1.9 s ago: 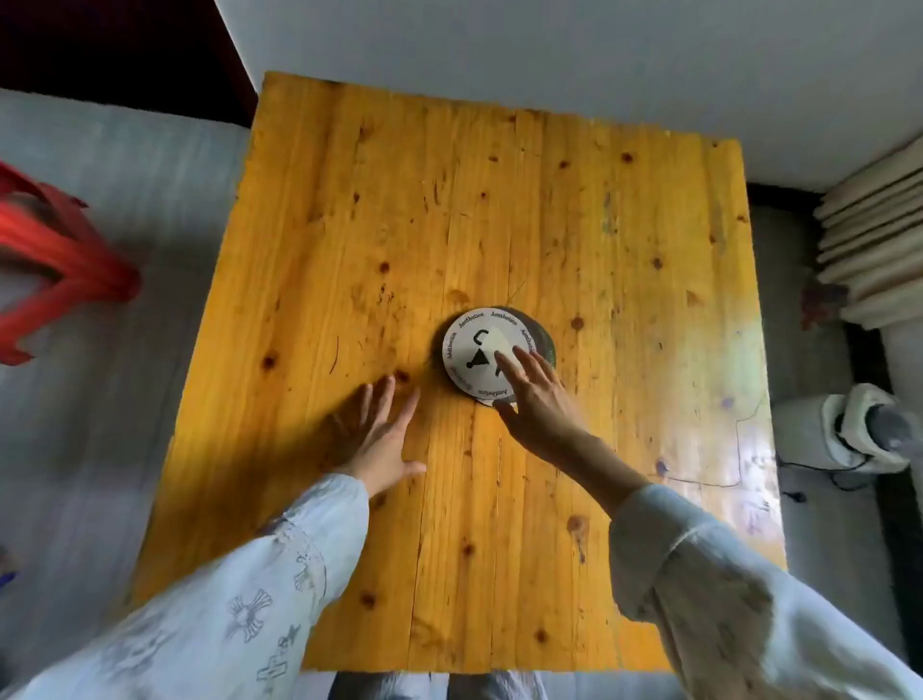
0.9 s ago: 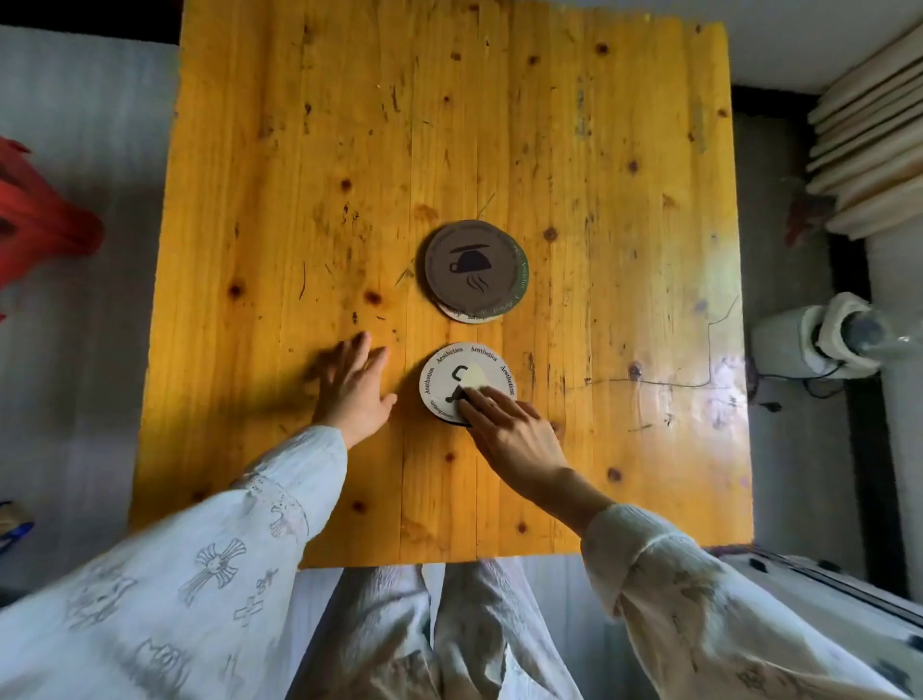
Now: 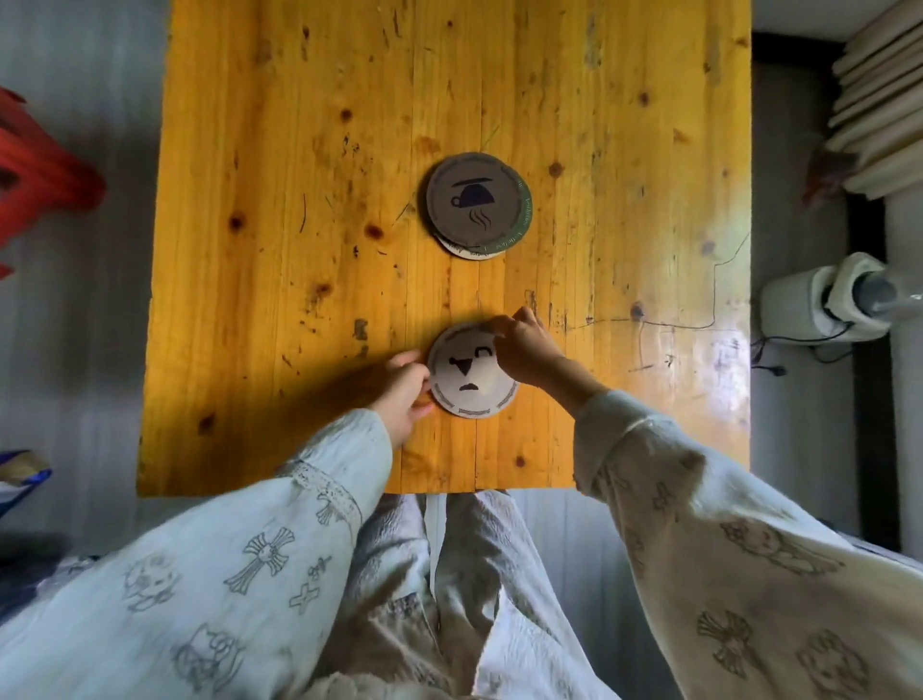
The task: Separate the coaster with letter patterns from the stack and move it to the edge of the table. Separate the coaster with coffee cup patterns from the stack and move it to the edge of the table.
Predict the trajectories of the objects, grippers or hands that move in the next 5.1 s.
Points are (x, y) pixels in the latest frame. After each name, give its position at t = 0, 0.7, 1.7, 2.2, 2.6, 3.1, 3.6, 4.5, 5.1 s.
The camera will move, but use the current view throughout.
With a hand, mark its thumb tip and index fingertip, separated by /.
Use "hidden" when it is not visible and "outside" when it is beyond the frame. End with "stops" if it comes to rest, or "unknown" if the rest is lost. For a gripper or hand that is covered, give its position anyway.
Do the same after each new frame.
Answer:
white teapot coaster with lettering: (473, 371) (467, 397) (468, 437) stops
left hand: (425, 377)/(422, 353) (420, 405)/(422, 370) (421, 441)/(435, 400) (429, 438)/(435, 406) (436, 413)/(439, 389) (583, 401)/(590, 386) outside outside (867, 237)/(838, 227)
right hand: (503, 335)/(487, 321) (518, 375)/(502, 369) (527, 433)/(511, 422) (524, 435)/(511, 425) (534, 433)/(526, 437) (697, 475)/(670, 465) outside outside outside/(897, 129)

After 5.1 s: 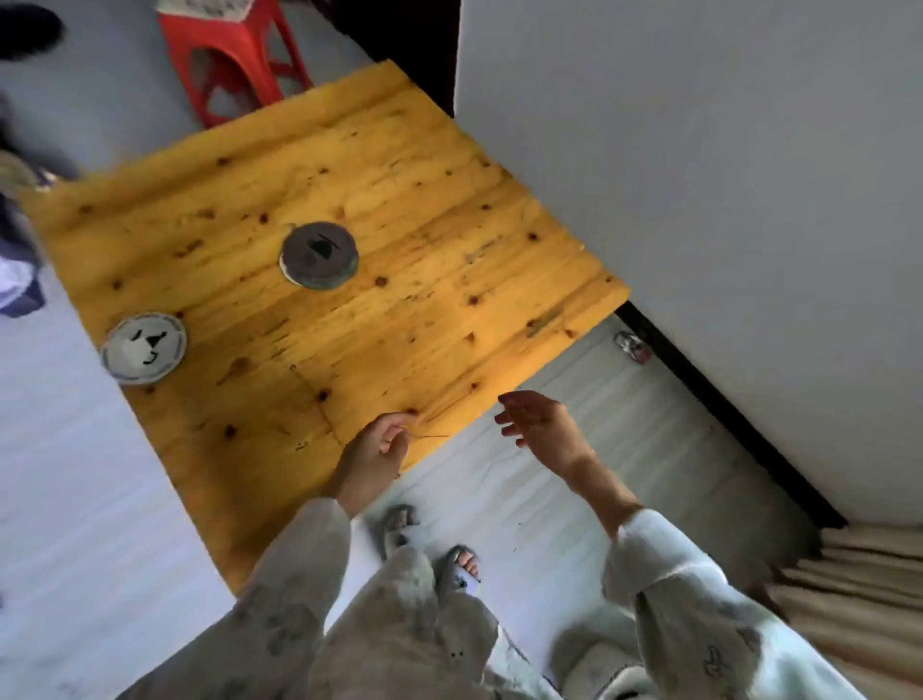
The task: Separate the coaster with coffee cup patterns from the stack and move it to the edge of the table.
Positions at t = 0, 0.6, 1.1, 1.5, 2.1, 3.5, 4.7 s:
brown coffee cup coaster: (319, 253) (319, 253) (319, 250) (321, 251) (379, 337) (416, 391) (427, 402)
left hand: (403, 435)/(412, 423) (318, 343)/(303, 323) (326, 372)/(276, 321) (326, 373)/(276, 321) (311, 379)/(280, 340) (387, 414)/(376, 394) (396, 430)/(387, 406)
right hand: (509, 405)/(500, 401) (378, 296)/(377, 296) (319, 280)/(309, 255) (315, 274)/(319, 264) (393, 358)/(387, 356) (447, 363)/(433, 359) (455, 378)/(448, 377)

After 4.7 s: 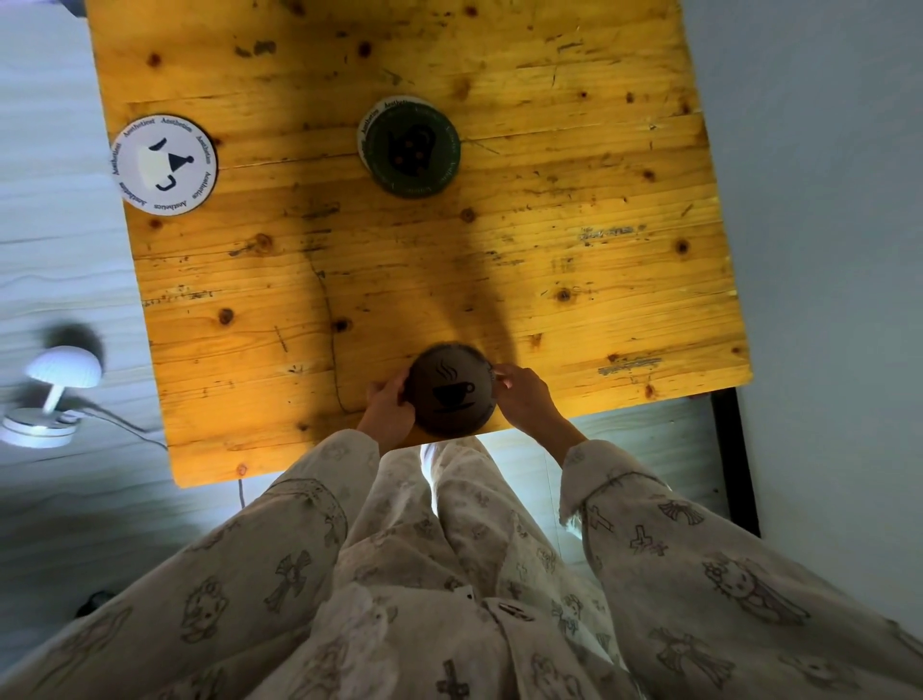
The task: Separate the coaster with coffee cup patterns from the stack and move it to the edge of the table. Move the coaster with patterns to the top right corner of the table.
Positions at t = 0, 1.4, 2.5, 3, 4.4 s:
green dotted teapot coaster: (412, 149) (412, 149) (529, 181) (606, 136) (650, 126)
left hand: (402, 407)/(407, 368) (372, 265)/(347, 172) (516, 225)/(527, 153) (618, 173)/(602, 119) (636, 152)/(640, 119)
right hand: (495, 384)/(487, 370) (394, 191)/(398, 147) (616, 246)/(641, 174) stops

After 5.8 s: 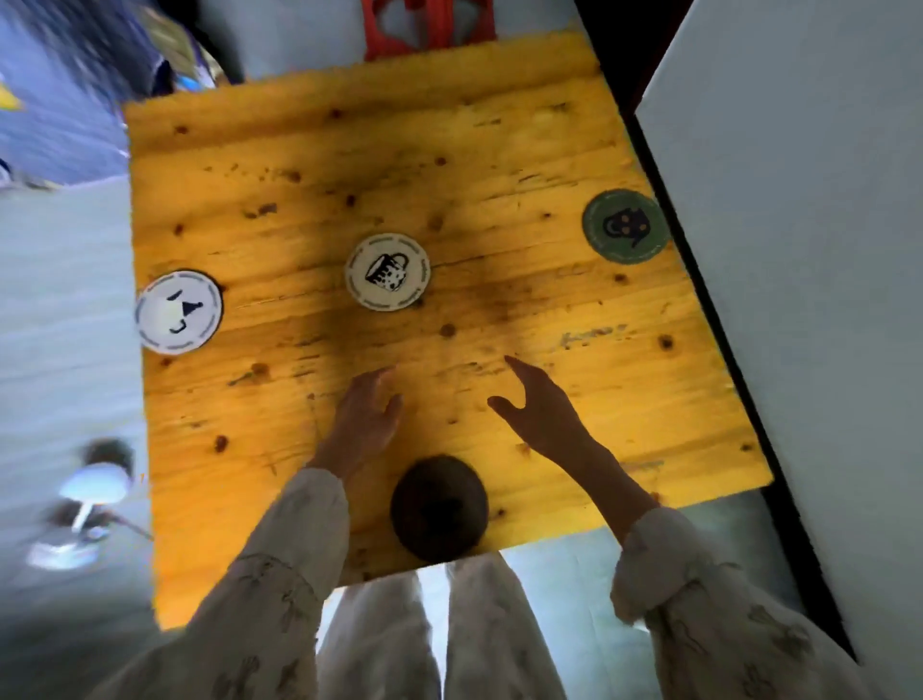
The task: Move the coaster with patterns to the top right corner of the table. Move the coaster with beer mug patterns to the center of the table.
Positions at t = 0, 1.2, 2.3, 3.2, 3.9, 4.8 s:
cream beer mug coaster: (388, 271) (388, 271) (388, 271) (388, 271) (388, 271) (380, 163)
left hand: (400, 395)/(391, 366) outside outside outside (383, 99)/(436, 111) (376, 110)/(434, 122)
right hand: (488, 398)/(502, 354) outside outside outside (367, 176)/(382, 209) (390, 143)/(420, 167)

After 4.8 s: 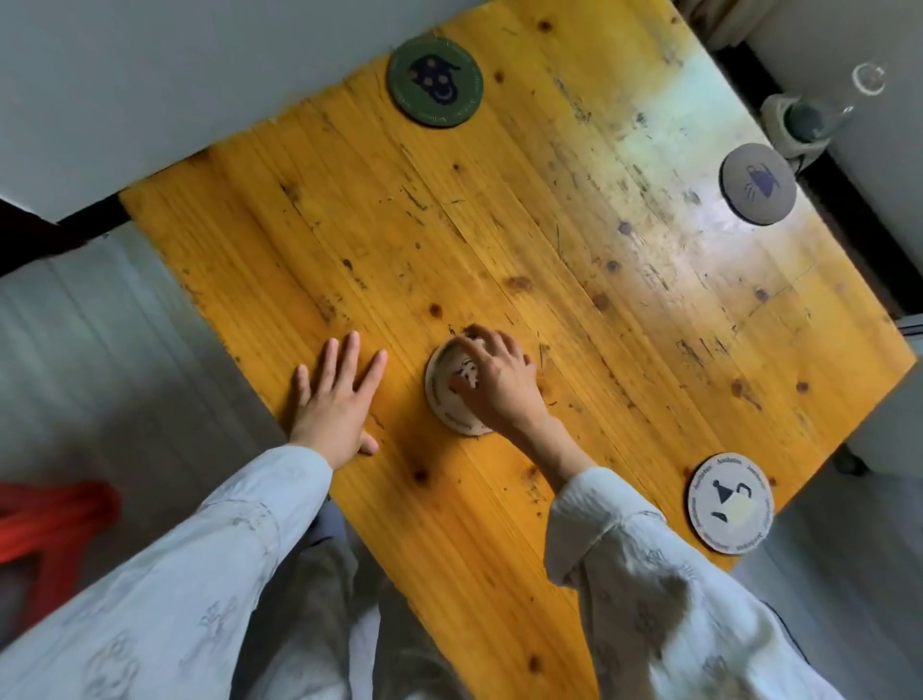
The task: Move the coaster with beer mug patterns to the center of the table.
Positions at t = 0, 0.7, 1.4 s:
cream beer mug coaster: (469, 385) (436, 396) (365, 407)
left hand: (378, 441)/(381, 345) (401, 412)/(393, 352) (311, 460)/(315, 414)
right hand: (451, 376)/(458, 332) (490, 386)/(480, 382) (403, 376)/(397, 372)

